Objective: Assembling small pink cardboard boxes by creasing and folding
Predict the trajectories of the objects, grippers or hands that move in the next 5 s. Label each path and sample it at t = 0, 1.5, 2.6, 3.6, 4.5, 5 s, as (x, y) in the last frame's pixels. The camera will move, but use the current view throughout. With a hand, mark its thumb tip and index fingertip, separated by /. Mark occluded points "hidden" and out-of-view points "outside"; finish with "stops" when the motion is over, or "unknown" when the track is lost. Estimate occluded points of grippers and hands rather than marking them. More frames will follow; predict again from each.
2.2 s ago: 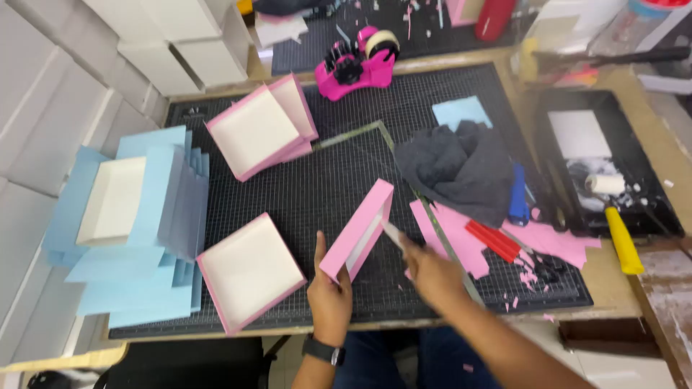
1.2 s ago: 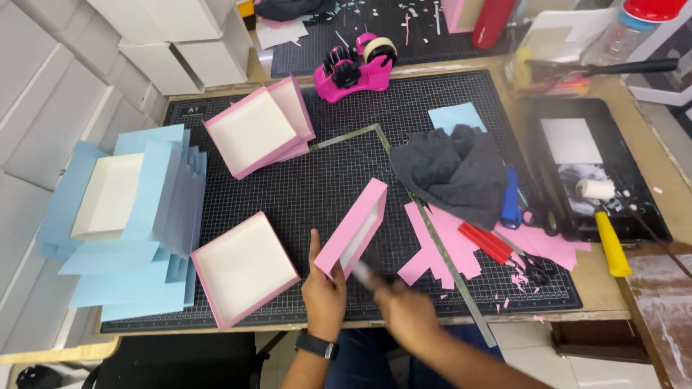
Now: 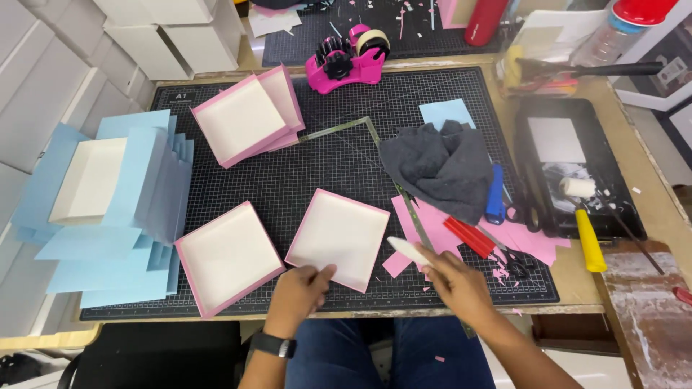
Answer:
pink cardboard box: (338, 239) (339, 237) (337, 237) (330, 246) (349, 266) (349, 266)
white bone folder: (411, 253) (403, 259) (393, 199) (398, 253) (393, 213) (401, 217)
left hand: (335, 268)/(325, 293) (344, 265)/(345, 248) (364, 291)/(368, 277) (382, 273)/(378, 239) (378, 246)/(376, 227) (375, 248)/(376, 228)
right hand: (427, 270)/(416, 249) (402, 233)/(402, 225) (402, 222)/(403, 207) (404, 279)/(404, 250) (398, 233)/(398, 209) (405, 236)/(408, 214)

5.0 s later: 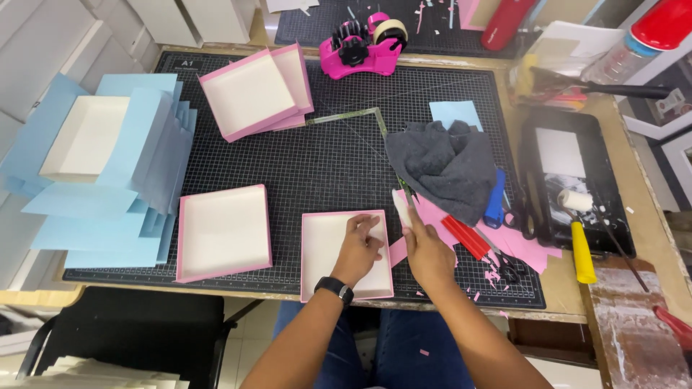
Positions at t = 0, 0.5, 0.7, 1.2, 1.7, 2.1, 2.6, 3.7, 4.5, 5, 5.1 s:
pink cardboard box: (346, 255) (347, 254) (347, 255) (345, 256) (340, 249) (340, 255) (321, 248) stops
white bone folder: (403, 212) (409, 224) (399, 216) (409, 195) (401, 195) stops
red plastic squeegee: (466, 238) (466, 238) (466, 238) (466, 238) (466, 238) (468, 223) (446, 236) (338, 200) (330, 201) (332, 249) (339, 291)
left hand: (375, 240)/(377, 220) (375, 240)/(378, 220) (376, 240)/(379, 220) (389, 272)/(383, 248) (346, 289)/(367, 253) (309, 230)/(306, 219) (298, 238)/(272, 219) (343, 235)/(342, 211) stops
right hand: (406, 231)/(411, 210) (406, 233)/(406, 220) (404, 235)/(401, 223) (420, 213)/(413, 204) (463, 223)/(461, 211) (470, 235)/(469, 222) (455, 226)/(434, 225) (366, 210)/(358, 199) (364, 206)/(350, 197) (375, 260)/(360, 245) (385, 300)/(365, 284)

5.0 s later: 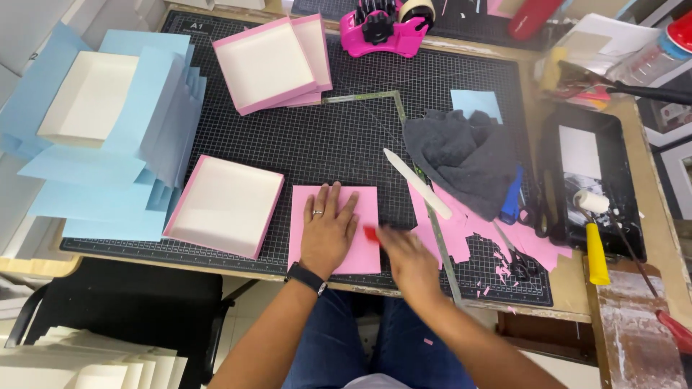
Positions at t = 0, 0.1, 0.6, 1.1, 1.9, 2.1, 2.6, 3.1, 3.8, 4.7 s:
red plastic squeegee: (372, 233) (377, 277) (419, 251) (401, 242) (388, 211) (387, 212) (388, 195) (384, 205) (386, 204) (383, 191)
right hand: (390, 248)/(376, 231) (398, 288)/(380, 271) (400, 244)/(411, 235) (389, 241)/(395, 234) (388, 238)/(397, 231) (388, 240)/(398, 231) (387, 220)/(397, 214) (388, 235)/(398, 228) (389, 234)/(400, 226) (387, 216)/(398, 208)

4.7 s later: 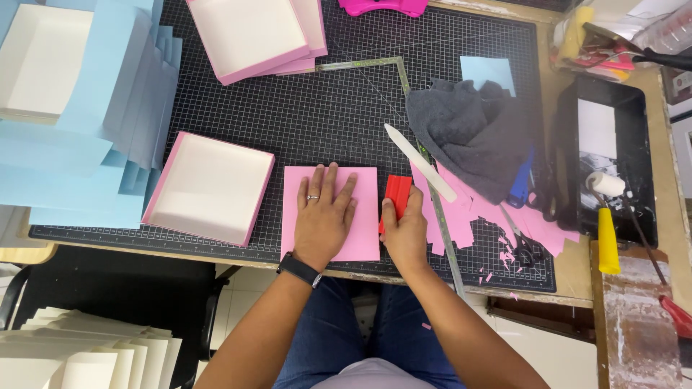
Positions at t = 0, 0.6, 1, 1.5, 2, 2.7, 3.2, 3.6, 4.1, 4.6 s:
red plastic squeegee: (395, 202) (394, 155) (396, 135) (372, 214) (395, 160) (404, 246) (411, 260) (419, 232) (399, 227) (399, 227)
left hand: (354, 202)/(355, 176) (354, 203)/(355, 176) (353, 202)/(355, 175) (355, 201)/(356, 176) (353, 201)/(355, 177) (353, 203)/(354, 178) (354, 201)/(355, 178) (338, 207)/(336, 186) (376, 267)/(375, 225) (371, 270)/(376, 225)
right hand: (388, 201)/(399, 191) (387, 156)/(399, 146) (391, 135)/(405, 126) (395, 224)/(376, 207) (391, 168)/(395, 160) (400, 254)/(402, 245) (413, 259)/(410, 254) (416, 225)/(415, 218) (389, 221)/(400, 212) (389, 224)/(401, 218)

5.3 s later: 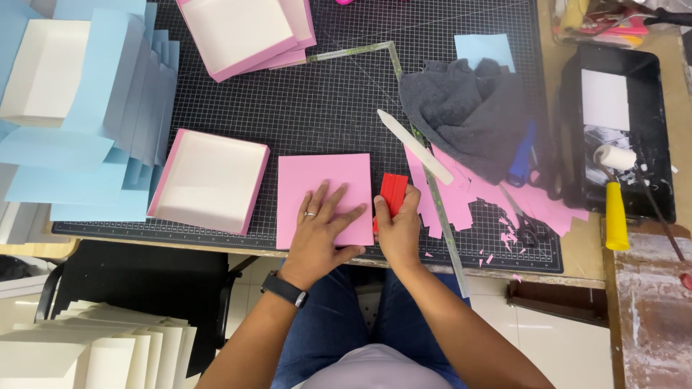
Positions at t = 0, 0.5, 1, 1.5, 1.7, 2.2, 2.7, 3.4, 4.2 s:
red plastic squeegee: (390, 201) (390, 189) (391, 173) (390, 209) (394, 203) (369, 161) (364, 146) (417, 218) (400, 210)
left hand: (363, 252)/(366, 207) (363, 251)/(366, 207) (361, 252)/(366, 206) (361, 251)/(365, 206) (361, 253)/(364, 209) (306, 251)/(314, 218) (340, 184)/(335, 158) stops
right hand: (381, 198)/(396, 192) (380, 186)/(396, 180) (380, 170)/(396, 164) (378, 205)/(394, 199) (381, 200)/(397, 193) (379, 170)/(376, 158) (380, 155)/(369, 140) (406, 225)/(412, 217) (388, 213)/(394, 211)

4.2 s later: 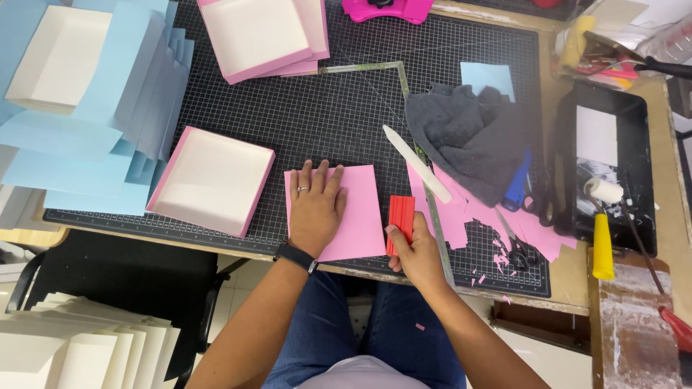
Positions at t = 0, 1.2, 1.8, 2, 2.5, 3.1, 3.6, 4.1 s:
red plastic squeegee: (400, 224) (388, 146) (389, 158) (381, 163) (375, 170) (374, 175) (414, 232) (400, 219)
left hand: (344, 191)/(340, 167) (343, 190)/(341, 166) (344, 191)/(342, 164) (344, 190)/(340, 166) (289, 248)/(294, 181) (350, 187)/(348, 161) stops
right hand: (389, 226)/(394, 224) (381, 152)/(390, 148) (389, 172)/(394, 163) (390, 178)/(391, 169) (383, 185)/(381, 172) (392, 185)/(381, 171) (406, 238)/(412, 231) (388, 219)/(397, 222)

